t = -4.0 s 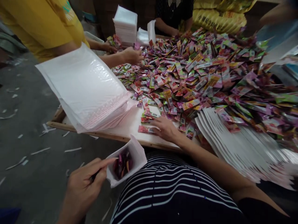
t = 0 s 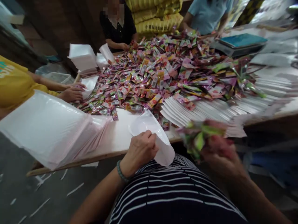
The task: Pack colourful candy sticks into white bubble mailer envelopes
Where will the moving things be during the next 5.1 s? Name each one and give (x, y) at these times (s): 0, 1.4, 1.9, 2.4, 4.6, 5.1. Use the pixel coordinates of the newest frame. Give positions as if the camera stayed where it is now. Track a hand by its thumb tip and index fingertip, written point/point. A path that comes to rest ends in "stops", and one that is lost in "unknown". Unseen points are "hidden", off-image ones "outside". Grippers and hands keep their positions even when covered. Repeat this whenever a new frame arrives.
white bubble mailer: (153, 136) (141, 125) (120, 107) (135, 100) (145, 134) (146, 143)
bunch of colourful candy sticks: (201, 138) (146, 125) (116, 107) (127, 97) hidden hidden
left hand: (152, 143)/(152, 142) (149, 134)/(156, 112) (127, 115)/(116, 99) (124, 130)/(118, 111) (134, 119)/(133, 115) (134, 128)/(132, 126)
right hand: (190, 143)/(186, 133) (149, 128)/(147, 129) (132, 131)/(134, 96) (135, 125)/(132, 115) (173, 135)/(171, 132) (146, 123)/(146, 122)

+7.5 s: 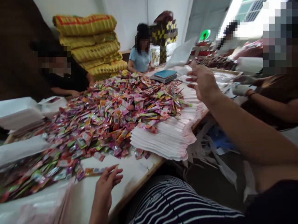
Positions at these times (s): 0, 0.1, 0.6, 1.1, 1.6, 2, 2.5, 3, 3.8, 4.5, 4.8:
white bubble mailer: (182, 54) (175, 67) hidden hidden hidden hidden hidden hidden hidden hidden hidden
bunch of colourful candy sticks: hidden hidden hidden hidden (108, 172) (122, 178) (123, 179) (123, 191) (128, 189) (126, 195) (122, 200)
left hand: (119, 168)/(117, 167) (128, 164)/(128, 166) (127, 177)/(128, 181) (111, 186)/(113, 183) (102, 176)/(97, 167) (109, 197)/(109, 187) (110, 181)/(110, 181) (114, 182)/(118, 172) (124, 194)/(123, 190) (115, 207)/(118, 194) (96, 218)/(92, 218)
right hand: (175, 73)/(170, 79) (164, 106)/(163, 110) (149, 157)/(148, 158) (121, 172)/(116, 170) (116, 166)/(113, 168) (131, 172)/(126, 165) (131, 180)/(127, 183) (128, 158)/(128, 159) (116, 157)/(114, 145) unknown

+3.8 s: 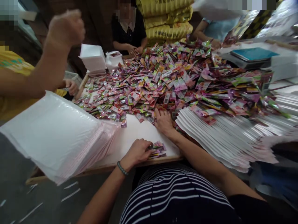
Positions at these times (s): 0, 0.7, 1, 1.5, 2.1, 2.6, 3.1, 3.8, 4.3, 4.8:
white bubble mailer: (51, 134) (51, 134) (51, 134) (51, 134) (51, 134) (51, 134) (53, 134) (145, 117) (144, 123) (142, 127)
bunch of colourful candy sticks: (157, 149) (156, 153) (152, 153) (152, 153) (150, 148) (149, 145) (146, 149) (185, 133) (162, 134) (160, 138)
left hand: (155, 151)/(153, 148) (147, 155)/(150, 148) (130, 152)/(127, 149) (132, 149)/(134, 146) (151, 156)/(146, 138) (143, 149)/(146, 141) (98, 145)/(99, 139) (151, 137)/(153, 135) (152, 131)/(153, 129) (155, 133)/(156, 132)

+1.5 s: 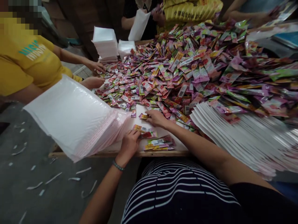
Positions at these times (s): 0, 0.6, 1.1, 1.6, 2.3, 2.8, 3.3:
white bubble mailer: (69, 116) (69, 116) (69, 116) (68, 115) (154, 107) (152, 113) (149, 118)
bunch of colourful candy sticks: (159, 144) (158, 139) (157, 136) (153, 139) (199, 128) (172, 127) (169, 130)
left hand: (139, 138)/(142, 136) (158, 147)/(154, 129) (150, 139)/(153, 132) (109, 131)/(110, 125) (161, 128)/(162, 127) (161, 123)/(162, 121) (164, 125)/(165, 124)
right hand: (146, 121)/(145, 119) (162, 149)/(158, 132) (162, 143)/(154, 131) (163, 140)/(151, 137) (191, 135)/(189, 133) (178, 132)/(171, 122) (171, 134)/(165, 131)

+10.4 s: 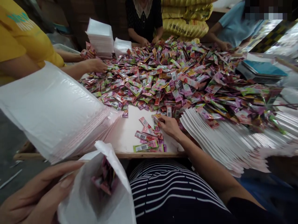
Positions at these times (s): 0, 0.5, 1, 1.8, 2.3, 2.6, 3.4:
white bubble mailer: hidden hidden (152, 131) (158, 125) (158, 122) (151, 125) (161, 115)
bunch of colourful candy sticks: (149, 138) (145, 138) (161, 140) (182, 144) (178, 125) (175, 132) (155, 106)
right hand: (159, 122)/(156, 121) (145, 142)/(140, 129) (159, 143)/(152, 132) (195, 154)/(182, 134) (184, 132)/(173, 120) (176, 132)/(168, 129) (191, 102)/(175, 85)

